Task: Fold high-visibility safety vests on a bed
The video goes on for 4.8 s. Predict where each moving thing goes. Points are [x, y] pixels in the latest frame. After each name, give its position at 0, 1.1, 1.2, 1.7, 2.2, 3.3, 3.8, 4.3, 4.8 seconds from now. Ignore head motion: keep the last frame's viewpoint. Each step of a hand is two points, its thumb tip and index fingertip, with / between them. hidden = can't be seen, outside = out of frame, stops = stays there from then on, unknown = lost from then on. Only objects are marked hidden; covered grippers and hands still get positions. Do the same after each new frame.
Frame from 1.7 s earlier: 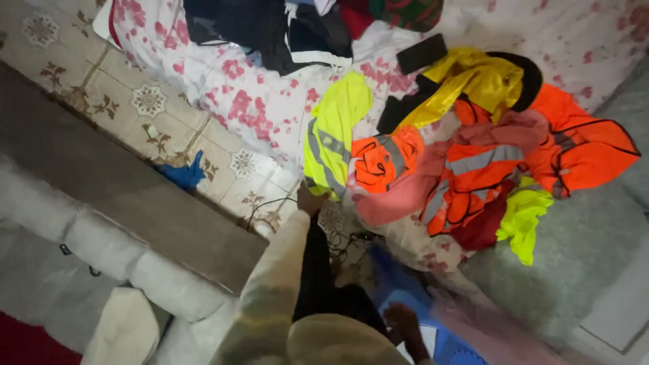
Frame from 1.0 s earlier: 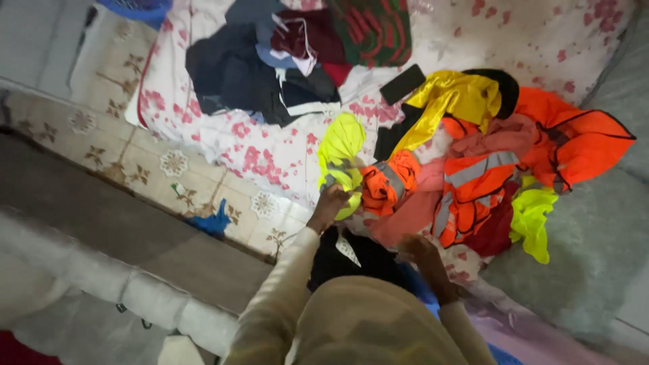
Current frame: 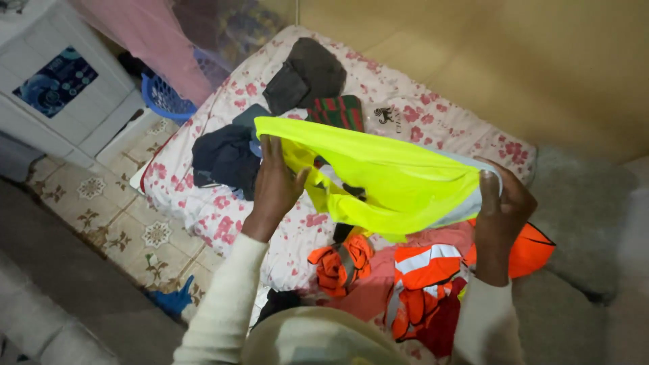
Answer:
neon yellow safety vest with grey stripes: [380, 180] [427, 146] [434, 134] [390, 138] [393, 137] [366, 165] [361, 140] [375, 107] [375, 108]
left hand: [307, 171]/[276, 134] [384, 190]/[397, 125] [398, 175]/[411, 137] [360, 93]/[375, 86] [327, 65]/[349, 63] [415, 96]/[436, 92] [243, 43]/[251, 36] [250, 7]/[261, 0] [235, 3]/outside
right hand: [487, 175]/[479, 162] [474, 83]/[470, 68] [476, 67]/[472, 52] [524, 93]/[520, 91] [518, 90]/[506, 83] [404, 135]/[440, 100] [477, 173]/[483, 159] [520, 160]/[516, 140] [525, 149]/[548, 114]

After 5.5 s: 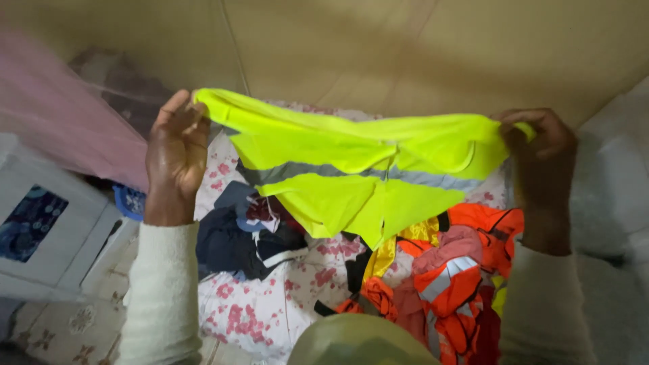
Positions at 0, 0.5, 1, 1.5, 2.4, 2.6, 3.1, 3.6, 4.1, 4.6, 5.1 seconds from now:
neon yellow safety vest with grey stripes: [355, 164] [338, 162] [348, 150] [371, 157] [372, 150] [374, 148] [377, 148] [368, 163] [387, 171] [358, 220] [348, 232]
left hand: [200, 109]/[182, 96] [216, 96]/[194, 81] [205, 82]/[181, 72] [211, 101]/[217, 92] [219, 72]/[228, 61] [219, 67]/[230, 54] [228, 64]/[233, 56] [226, 90]/[230, 88] [203, 120]/[200, 105] [252, 170]/[248, 170] [239, 214]/[246, 217]
right hand: [498, 124]/[507, 123] [479, 144]/[494, 141] [517, 126]/[531, 134] [543, 122]/[552, 124] [511, 138]/[538, 120] [506, 144]/[538, 121] [527, 141]/[543, 128] [545, 150]/[533, 142] [580, 164]/[583, 141] [465, 171]/[462, 162] [463, 213]/[446, 205]

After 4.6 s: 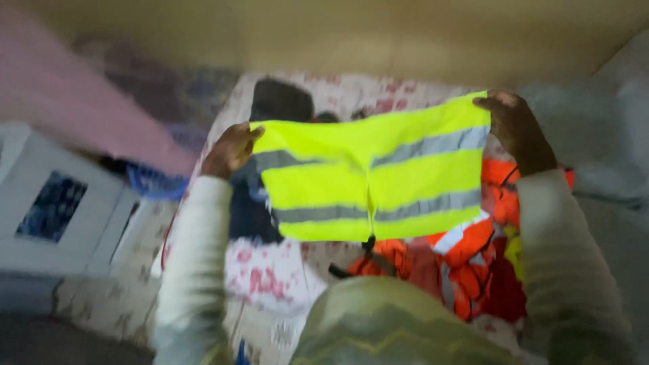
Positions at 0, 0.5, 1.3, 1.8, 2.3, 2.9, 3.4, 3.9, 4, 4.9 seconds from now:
neon yellow safety vest with grey stripes: [370, 172] [364, 183] [347, 218] [327, 186] [278, 228] [203, 353] outside outside outside outside
left hand: [261, 131]/[257, 130] [253, 171]/[260, 174] [230, 194]/[234, 194] [310, 211]/[306, 199] [286, 242]/[276, 233] outside outside outside outside unknown
right hand: [478, 115]/[475, 106] [476, 159]/[459, 151] [433, 160]/[438, 165] [319, 208]/[315, 202] [285, 255]/[279, 253] [208, 329]/[200, 299] outside outside outside outside

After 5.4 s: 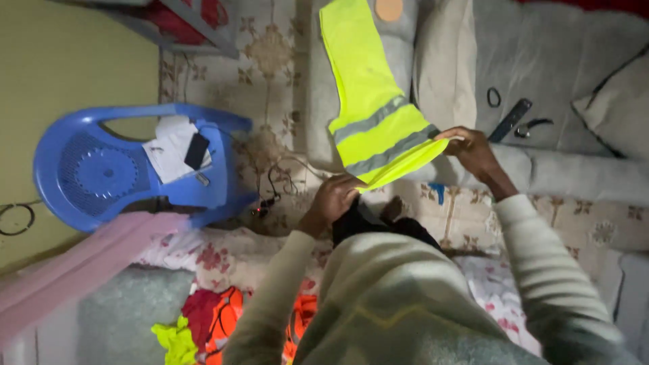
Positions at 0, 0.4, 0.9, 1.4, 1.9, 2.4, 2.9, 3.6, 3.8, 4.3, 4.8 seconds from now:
neon yellow safety vest with grey stripes: [373, 106] [380, 133] [374, 121] [368, 121] [372, 119] [376, 123] [391, 115] stops
left hand: [359, 188]/[367, 187] [384, 207]/[385, 208] [385, 223]/[386, 218] [375, 191]/[367, 185] [379, 179]/[372, 185] [370, 183]/[363, 188] [344, 157]/[339, 155] [347, 142]/[342, 141] [364, 135]/[355, 131] [397, 138]/[393, 115] [399, 137]/[386, 112]
right hand: [440, 148]/[434, 134] [442, 175]/[439, 162] [446, 192]/[449, 186] [432, 175]/[429, 177] [440, 178]/[439, 180] [447, 190]/[446, 196] [455, 212]/[453, 217] [417, 210]/[420, 213] [424, 196]/[428, 198] [424, 153]/[428, 157] [410, 116]/[411, 114]

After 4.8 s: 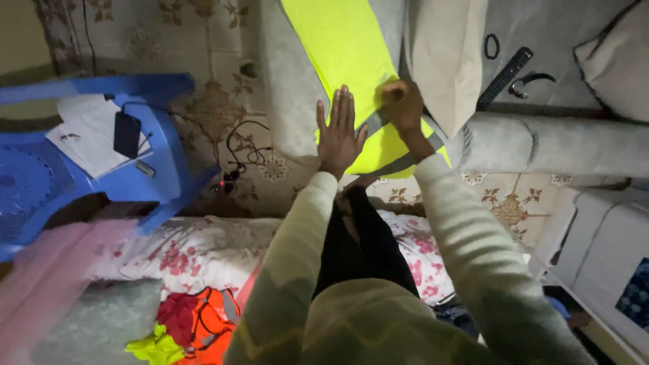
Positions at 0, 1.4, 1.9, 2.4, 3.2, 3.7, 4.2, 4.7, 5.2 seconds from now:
left hand: [370, 122]/[353, 91] [364, 122]/[350, 93] [379, 160]/[368, 142] [364, 258]/[372, 258] [281, 209]/[287, 198] [148, 63]/[152, 56] outside outside outside
right hand: [381, 89]/[382, 86] [489, 203]/[491, 209] [461, 248]/[462, 247] [362, 283]/[363, 281] [286, 217]/[285, 210] [155, 73]/[159, 58] outside outside outside

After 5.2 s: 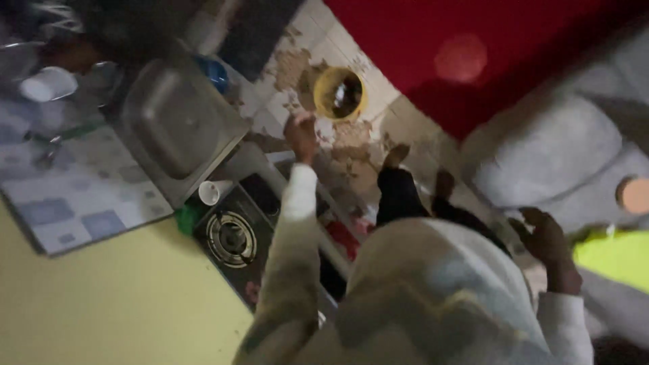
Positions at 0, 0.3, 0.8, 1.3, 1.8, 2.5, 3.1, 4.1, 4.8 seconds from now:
neon yellow safety vest with grey stripes: [617, 259] [617, 259] [617, 259] [617, 259] [617, 259] outside outside outside outside
left hand: [305, 112]/[309, 128] [313, 91]/[315, 94] [309, 71]/[308, 76] [373, 116]/[362, 102] [515, 188]/[522, 171] [622, 243]/[626, 227] [633, 235]/[602, 207] [618, 235]/[588, 218] [629, 251]/[604, 232]
right hand: [508, 219]/[517, 208] [494, 250]/[502, 245] [468, 270]/[468, 260] [454, 269]/[465, 265] [511, 307]/[513, 304] [604, 258]/[604, 260] [617, 255]/[606, 247] [577, 240]/[559, 246] outside

